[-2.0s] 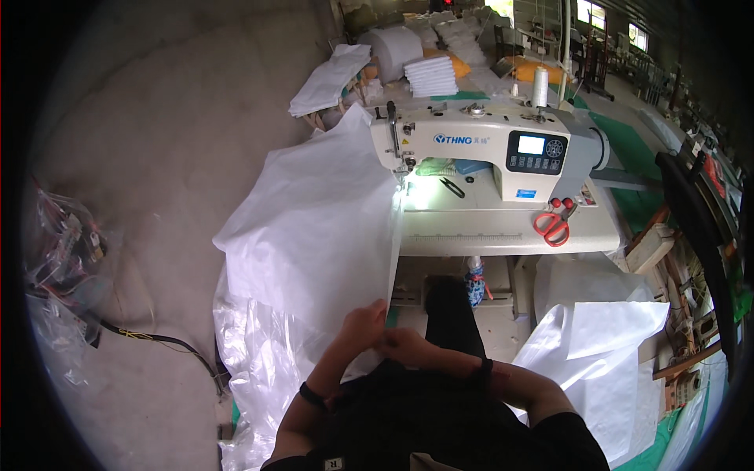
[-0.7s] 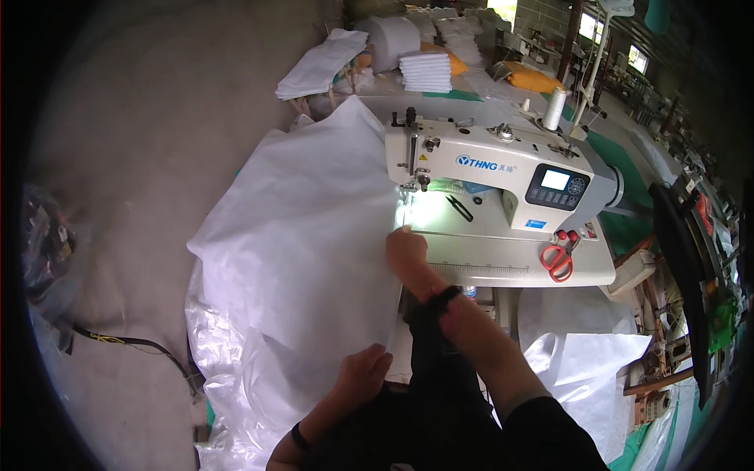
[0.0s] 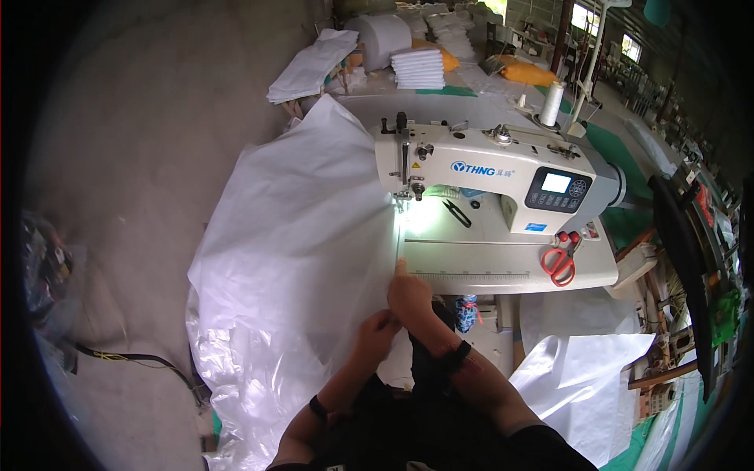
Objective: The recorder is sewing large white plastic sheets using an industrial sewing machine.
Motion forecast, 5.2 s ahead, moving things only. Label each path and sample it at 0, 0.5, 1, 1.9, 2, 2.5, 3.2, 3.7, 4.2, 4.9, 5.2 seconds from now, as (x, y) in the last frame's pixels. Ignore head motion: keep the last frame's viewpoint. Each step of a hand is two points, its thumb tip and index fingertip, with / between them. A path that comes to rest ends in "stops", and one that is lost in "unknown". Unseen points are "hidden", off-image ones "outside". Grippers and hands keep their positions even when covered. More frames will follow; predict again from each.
large white plastic sheet: (299, 247) (300, 236) (300, 243) (297, 246) (297, 245) (294, 243) (294, 289) (292, 271) (292, 240) (286, 266) (281, 280)
left hand: (399, 320)/(400, 317) (317, 286)/(303, 260) (306, 235)/(299, 220) (249, 235)/(251, 222) (238, 245)/(241, 234) (176, 241)/(187, 226) (313, 267)/(296, 248) (281, 249)/(269, 235) (245, 232)/(243, 228) (257, 243)/(253, 232) (267, 258)/(258, 240)
right hand: (398, 285)/(407, 260) (399, 283)/(406, 259) (400, 250)/(404, 238) (403, 236)/(405, 228) (402, 235)/(403, 229) (401, 231)/(404, 226) (368, 308)/(367, 318) (352, 319)/(342, 305) (308, 277)/(308, 261) (317, 345)/(313, 345) (351, 349)/(338, 352)

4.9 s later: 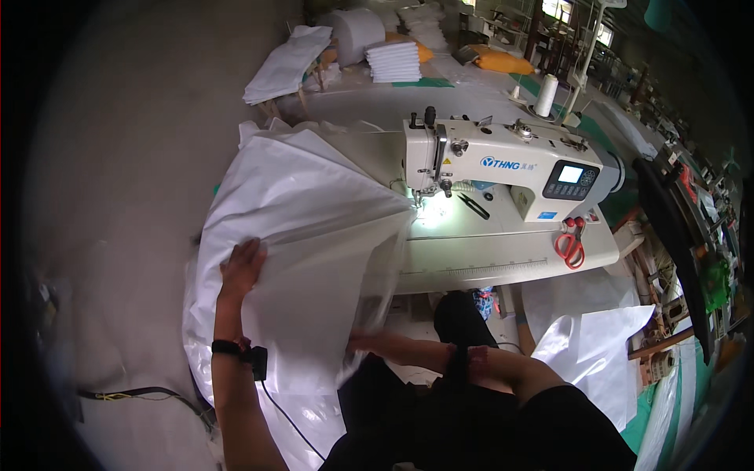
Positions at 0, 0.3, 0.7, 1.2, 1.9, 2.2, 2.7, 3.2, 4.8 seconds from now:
large white plastic sheet: (300, 277) (303, 294) (323, 315) (304, 347) (230, 348) (258, 328) (270, 313) (269, 283) (313, 349)
left hand: (263, 255)/(255, 242) (283, 272)/(269, 252) (291, 371)/(289, 355) (230, 379)/(231, 376) (154, 360)/(156, 352) (204, 401)/(213, 378) (211, 350)/(197, 339) (180, 345)/(177, 339) (277, 437)/(288, 415)
right hand: (349, 358)/(341, 358) (388, 357)/(374, 362) (437, 360)/(425, 365) (271, 429)/(264, 423) (250, 383)/(254, 381) (225, 382)/(225, 376) (237, 443)/(222, 420) (189, 328)/(181, 314) (358, 397)/(351, 402)

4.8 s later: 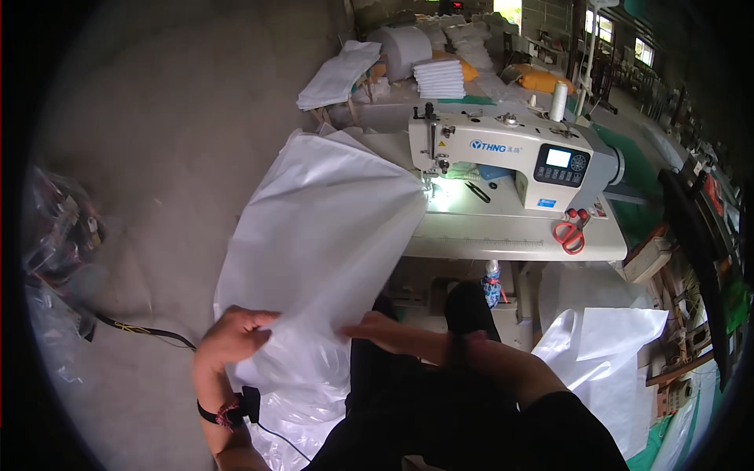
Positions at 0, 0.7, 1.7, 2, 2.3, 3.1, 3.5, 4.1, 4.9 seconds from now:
large white plastic sheet: (316, 271) (324, 279) (337, 243) (330, 246) (340, 244) (348, 250) (338, 252) stops
left hand: (264, 335)/(280, 317) (392, 290)/(375, 285) (386, 310)/(375, 319) (393, 302)/(385, 295) (349, 236)/(336, 219) (430, 286)/(428, 279) (423, 197)/(428, 193) (425, 208)/(426, 204) (427, 254)/(423, 254)
right hand: (345, 327)/(341, 337) (359, 360)/(359, 369) (407, 271)/(400, 276) (408, 243)/(400, 251) (440, 243)/(441, 250) (441, 251)/(450, 257) (431, 208)/(438, 207) (431, 207)/(436, 205) (436, 253)/(439, 247)

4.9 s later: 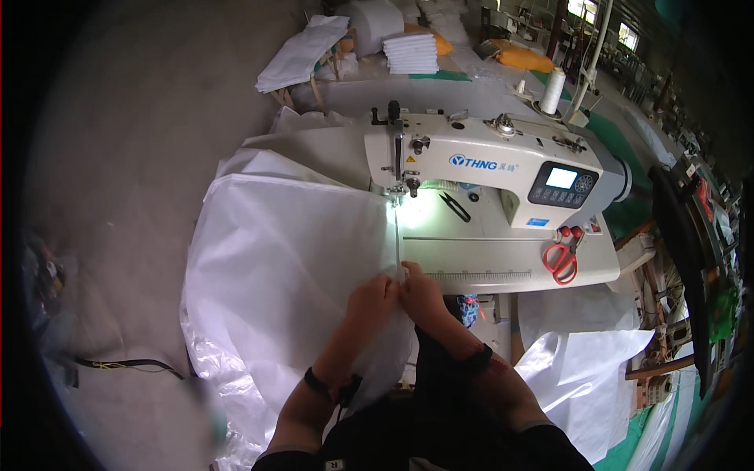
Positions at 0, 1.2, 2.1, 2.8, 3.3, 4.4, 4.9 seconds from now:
large white plastic sheet: (292, 288) (289, 296) (285, 289) (286, 271) (278, 269) (268, 251) (283, 274)
left hand: (393, 289)/(389, 286) (371, 347)/(365, 347) (390, 308)/(385, 306) (306, 279)/(288, 261) (300, 248)/(285, 228) (249, 244)/(241, 235) (270, 260)/(260, 241)
right hand: (405, 284)/(408, 275) (327, 373)/(320, 363) (394, 269)/(398, 258) (393, 231)/(397, 228) (347, 302)/(348, 291) (281, 327)/(282, 304) (363, 396)/(357, 395)

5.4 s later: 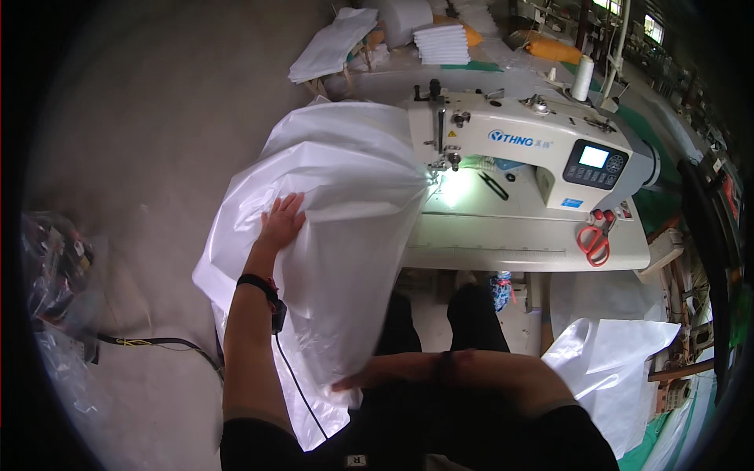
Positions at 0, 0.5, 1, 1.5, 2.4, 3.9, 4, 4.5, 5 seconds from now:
large white plastic sheet: (318, 241) (315, 259) (301, 280) (309, 284) (311, 289) (319, 263) (318, 260) (324, 241) (323, 236)
left hand: (304, 217)/(300, 196) (348, 299)/(352, 277) unknown
right hand: (334, 383)/(329, 373) (399, 340)/(396, 347) (400, 343)/(398, 348) (397, 351)/(402, 351) (379, 365)/(390, 371) (435, 252)/(441, 238) (435, 256)/(444, 237) (434, 258)/(441, 230) (432, 256)/(442, 228)

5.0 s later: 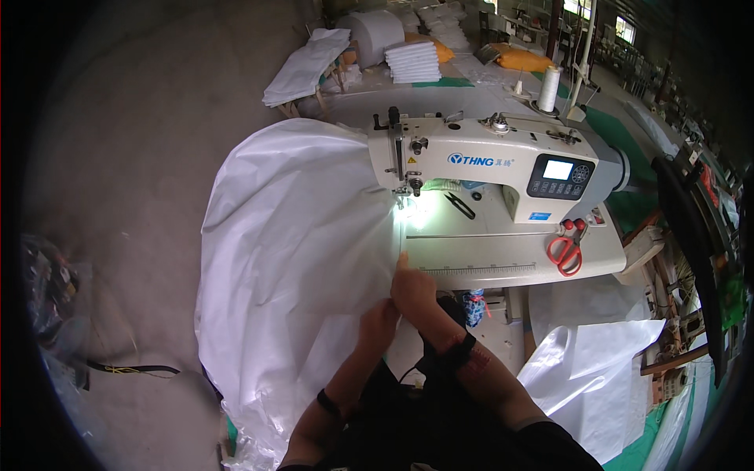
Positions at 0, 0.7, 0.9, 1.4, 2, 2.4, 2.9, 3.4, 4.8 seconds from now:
large white plastic sheet: (295, 265) (292, 262) (291, 265) (293, 266) (289, 268) (288, 269) (280, 285) (269, 291) (275, 271)
left hand: (396, 307)/(397, 306) (352, 279)/(344, 258) (331, 279)/(322, 254) (327, 257)/(318, 237) (325, 262)/(312, 234) (248, 290)/(242, 270) (247, 341)/(253, 330) (301, 323)/(280, 301) (354, 306)/(346, 284)
right hand: (402, 279)/(411, 251) (395, 235)/(400, 226) (399, 243)/(405, 234) (402, 226)/(405, 224) (405, 225)/(407, 224) (404, 225)/(407, 222) (388, 250)/(385, 247) (322, 236)/(320, 247) (408, 330)/(406, 318)

